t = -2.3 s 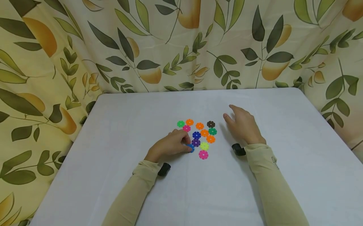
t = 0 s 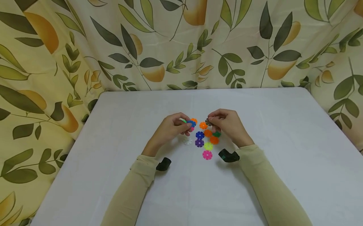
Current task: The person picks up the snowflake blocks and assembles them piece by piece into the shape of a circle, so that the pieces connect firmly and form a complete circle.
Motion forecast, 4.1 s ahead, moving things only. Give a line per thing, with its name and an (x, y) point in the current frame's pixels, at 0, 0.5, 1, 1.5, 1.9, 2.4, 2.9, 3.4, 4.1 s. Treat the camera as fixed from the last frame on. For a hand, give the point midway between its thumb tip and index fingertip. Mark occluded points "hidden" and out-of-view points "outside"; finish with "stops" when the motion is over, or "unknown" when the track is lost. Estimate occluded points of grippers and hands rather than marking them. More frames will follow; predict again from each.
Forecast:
light blue snowflake block: (191, 124) (193, 124) (195, 124) (195, 124) (193, 128) (188, 127) (185, 125) (178, 121) (183, 125)
brown snowflake block: (208, 121) (200, 125) (199, 125) (198, 123) (197, 124) (193, 121) (189, 120) (181, 117) (186, 122)
dark green snowflake block: (217, 134) (217, 134) (217, 134) (217, 134) (217, 134) (217, 134) (217, 134) (215, 132) (216, 124)
left hand: (198, 124) (200, 126) (200, 127) (199, 126) (200, 126) (196, 122) (193, 121) (184, 115) (191, 118)
right hand: (215, 118) (207, 121) (206, 122) (206, 120) (203, 121) (210, 119) (222, 125) (222, 132) (221, 125)

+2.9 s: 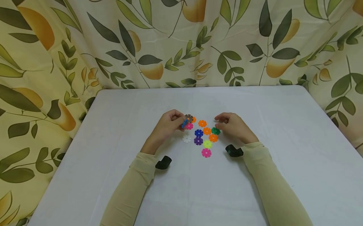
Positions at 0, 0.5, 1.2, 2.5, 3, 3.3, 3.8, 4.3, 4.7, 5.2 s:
light blue snowflake block: (184, 124) (177, 119) (182, 124) (191, 130) (190, 131) (188, 131) (188, 131) (183, 125) (185, 127) (186, 129)
brown snowflake block: (188, 119) (180, 115) (185, 120) (194, 125) (193, 126) (192, 126) (192, 126) (184, 119) (186, 120) (185, 124)
dark green snowflake block: (216, 131) (215, 130) (215, 122) (201, 121) (200, 123) (199, 124) (197, 123) (186, 113) (187, 115) (185, 119)
left hand: (192, 119) (183, 114) (191, 117) (199, 122) (199, 122) (198, 122) (198, 122) (191, 113) (192, 116) (193, 118)
right hand: (221, 123) (221, 130) (220, 123) (208, 124) (207, 126) (206, 126) (203, 125) (210, 120) (215, 128) (215, 130)

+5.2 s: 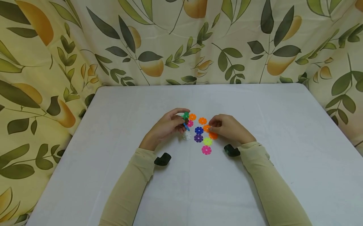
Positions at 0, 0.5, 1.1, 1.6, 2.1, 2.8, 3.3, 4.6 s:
light blue snowflake block: (187, 127) (183, 128) (181, 129) (183, 130) (187, 131) (188, 131) (187, 133) (179, 133)
brown snowflake block: (185, 121) (185, 122) (185, 124) hidden hidden hidden hidden (179, 125)
dark green snowflake block: (185, 116) (188, 116) (190, 118) (195, 120) (198, 121) (199, 121) (199, 122) (182, 121)
orange snowflake block: (213, 136) (212, 134) (214, 130) (212, 120) (205, 120) (204, 121) (203, 122) (189, 115)
left hand: (193, 116) (195, 115) (196, 119) (200, 121) (204, 122) (205, 123) (204, 123) (192, 116)
right hand: (216, 128) (219, 134) (221, 128) (219, 118) (213, 118) (211, 119) (211, 121) (205, 121)

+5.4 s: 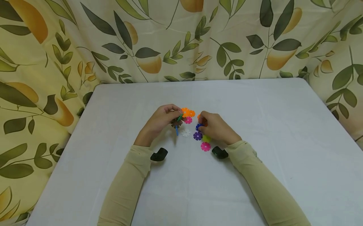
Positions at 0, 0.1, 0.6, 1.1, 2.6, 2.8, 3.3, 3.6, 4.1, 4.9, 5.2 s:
brown snowflake block: (176, 123) (177, 124) (179, 126) (180, 126) (174, 126) (172, 122) (172, 123) (170, 126) (171, 126) (174, 130) (174, 130)
dark green snowflake block: (180, 118) (180, 119) (183, 120) (183, 121) (177, 119) (174, 116) (174, 118) (174, 120) (174, 121) (178, 125) (177, 127)
orange snowflake block: (185, 112) (186, 112) (189, 115) (190, 116) (182, 114) (178, 110) (179, 113) (179, 117) (180, 117) (184, 122) (184, 122)
dark blue snowflake block: (199, 127) (199, 126) (199, 115) (196, 114) (187, 109) (183, 106) (184, 109) (186, 112) (186, 110) (190, 117) (190, 117)
white snowflake block: (185, 132) (185, 132) (185, 132) (185, 132) (185, 132) (185, 132) (187, 132) (190, 132) (192, 128) (196, 116) (195, 117)
left hand: (188, 114) (189, 114) (192, 115) (193, 116) (186, 110) (183, 106) (187, 108) (189, 109) (190, 111) (195, 115) (196, 117)
right hand: (206, 126) (206, 124) (205, 116) (204, 117) (200, 118) (195, 125) (192, 135) (192, 135) (198, 125) (204, 113) (202, 115)

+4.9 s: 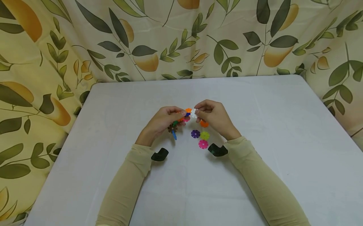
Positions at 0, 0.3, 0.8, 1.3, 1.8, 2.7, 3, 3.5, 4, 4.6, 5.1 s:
light blue snowflake block: (174, 135) (174, 136) (174, 137) (182, 145) (184, 143) (185, 144) (187, 147) (188, 148) (189, 147) (187, 146) (186, 147)
brown snowflake block: (172, 128) (171, 129) (173, 131) (177, 139) (177, 137) (179, 140) (180, 143) (181, 143) (182, 143) (180, 142) (179, 142)
dark green snowflake block: (175, 124) (175, 125) (175, 127) (178, 132) (177, 132) (177, 134) stops
orange snowflake block: (181, 120) (181, 121) (180, 123) (179, 126) (177, 125) (175, 127) stops
dark blue snowflake block: (187, 115) (187, 116) (188, 118) (185, 121) (181, 119) (179, 120) (181, 123) stops
white snowflake block: (193, 114) (192, 115) (191, 118) (190, 119) (187, 114) (183, 116) (186, 119) stops
orange snowflake block: (204, 124) (204, 124) (204, 124) (204, 124) (204, 124) (203, 123) (204, 123) (196, 117) (194, 117) stops
right hand: (202, 111) (200, 113) (199, 114) (196, 115) (202, 112) (210, 123) (210, 121) (205, 119) (202, 120) stops

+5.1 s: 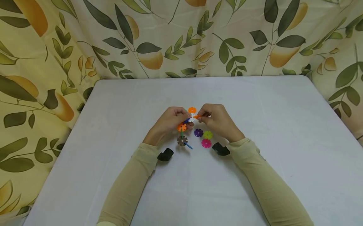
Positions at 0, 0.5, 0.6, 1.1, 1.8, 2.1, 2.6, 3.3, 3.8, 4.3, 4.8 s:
light blue snowflake block: (189, 146) (180, 143) (182, 143) (180, 146) (183, 150) (183, 150) (182, 150) (186, 149) (185, 150) (186, 146) (189, 141)
brown snowflake block: (182, 141) (174, 137) (176, 139) (174, 142) (176, 146) (177, 146) (176, 145) (180, 145) (179, 146) (178, 144) (182, 141)
dark green snowflake block: (182, 134) (173, 131) (174, 133) (172, 136) (173, 141) (174, 140) (174, 139) (177, 139) (176, 141) (174, 139) (176, 137)
orange snowflake block: (181, 127) (172, 124) (172, 126) (171, 130) (170, 135) (172, 134) (173, 132) (176, 133) (176, 134) (171, 133) (172, 133)
dark blue snowflake block: (186, 121) (176, 118) (176, 119) (174, 123) (174, 128) (175, 127) (176, 127) (179, 127) (178, 128) (173, 126) (171, 126)
white snowflake block: (192, 118) (181, 114) (180, 115) (178, 119) hidden hidden hidden hidden hidden (174, 120) (172, 120)
orange snowflake block: (197, 117) (187, 113) (186, 114) (183, 116) (185, 121) (186, 120) (188, 119) (190, 119) (189, 120) (180, 116) (176, 115)
purple snowflake block: (199, 132) (199, 132) (199, 132) (197, 132) (198, 126) (196, 121) (195, 119) (195, 118) (194, 119) (186, 114) (180, 111)
left hand: (197, 117) (188, 112) (187, 112) (188, 117) (190, 121) (192, 121) (194, 121) (196, 120) (196, 120) (189, 115) (184, 112)
right hand: (205, 119) (202, 117) (202, 118) (202, 132) (205, 125) (203, 120) (202, 117) (203, 116) (200, 117) (206, 120) (211, 130)

